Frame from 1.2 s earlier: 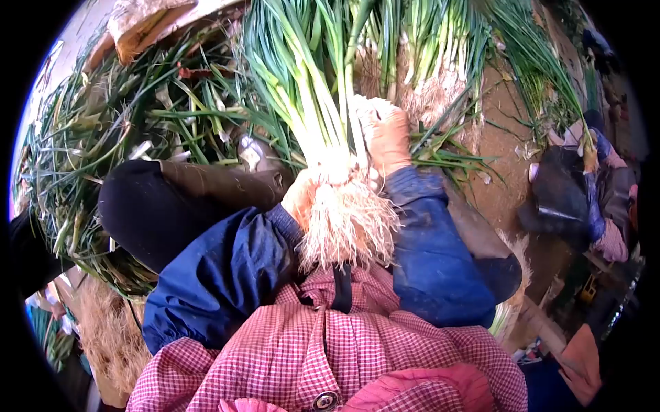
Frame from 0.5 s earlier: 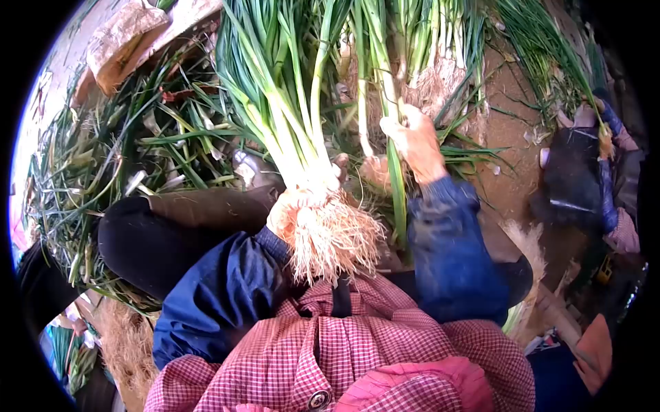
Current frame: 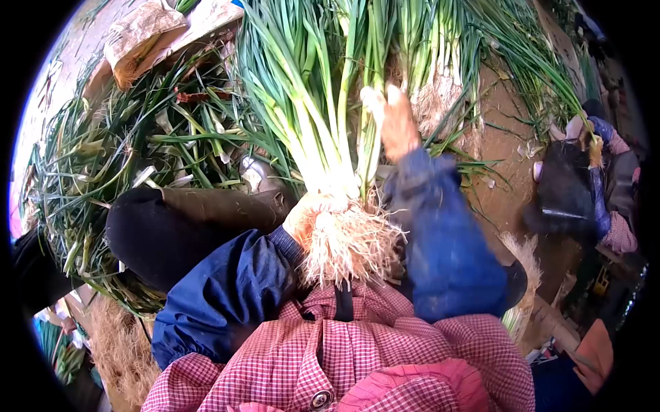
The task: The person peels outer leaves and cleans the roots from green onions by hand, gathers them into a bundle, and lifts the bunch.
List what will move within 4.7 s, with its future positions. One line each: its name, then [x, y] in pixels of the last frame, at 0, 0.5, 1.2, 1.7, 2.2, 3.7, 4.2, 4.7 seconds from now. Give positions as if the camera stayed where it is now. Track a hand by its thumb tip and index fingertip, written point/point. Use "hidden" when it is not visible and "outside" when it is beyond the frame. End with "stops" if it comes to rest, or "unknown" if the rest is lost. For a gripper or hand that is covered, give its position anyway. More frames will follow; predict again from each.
bunch of green onions: [320, 139] [324, 142] [325, 148] [323, 143] [324, 118] [325, 139] [326, 132] [322, 128]
long green onion leaf: hidden hidden [480, 181] [390, 159] hidden hidden hidden hidden
single green onion: hidden hidden hidden hidden hidden hidden [361, 103] [376, 88]
left hand: [335, 202]/[349, 191] [347, 199]/[354, 189] [340, 196]/[355, 182] [334, 201]/[351, 186] [340, 197]/[352, 187] [327, 200]/[347, 189] [320, 194]/[347, 181] [313, 200]/[344, 178]
right hand: [371, 97]/[376, 97] [394, 113]/[398, 116] [471, 180]/[485, 171] [404, 169]/[398, 164] [375, 140]/[377, 140] [368, 138]/[369, 135] [379, 140]/[364, 134] [373, 123]/[361, 126]

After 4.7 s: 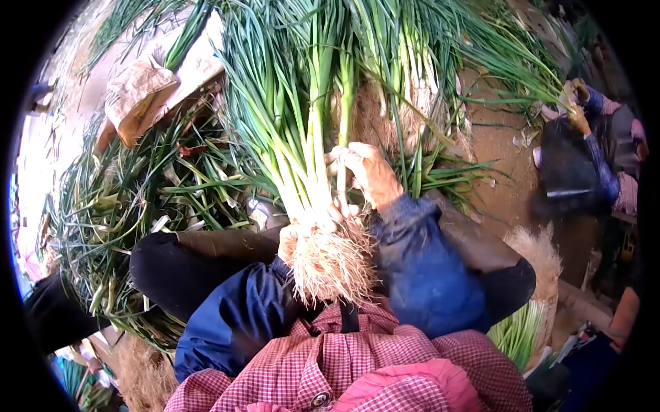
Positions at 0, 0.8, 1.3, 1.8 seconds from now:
bunch of green onions: [302, 165] [291, 169] [158, 192] outside
single green onion: [344, 118] [111, 249] stops
left hand: [303, 229]/[330, 206] [309, 248]/[335, 225] [136, 279]/[179, 255] [111, 251]/[95, 213]
right hand: [346, 151]/[339, 155] [320, 194]/[303, 198] [166, 96]/[150, 108] unknown

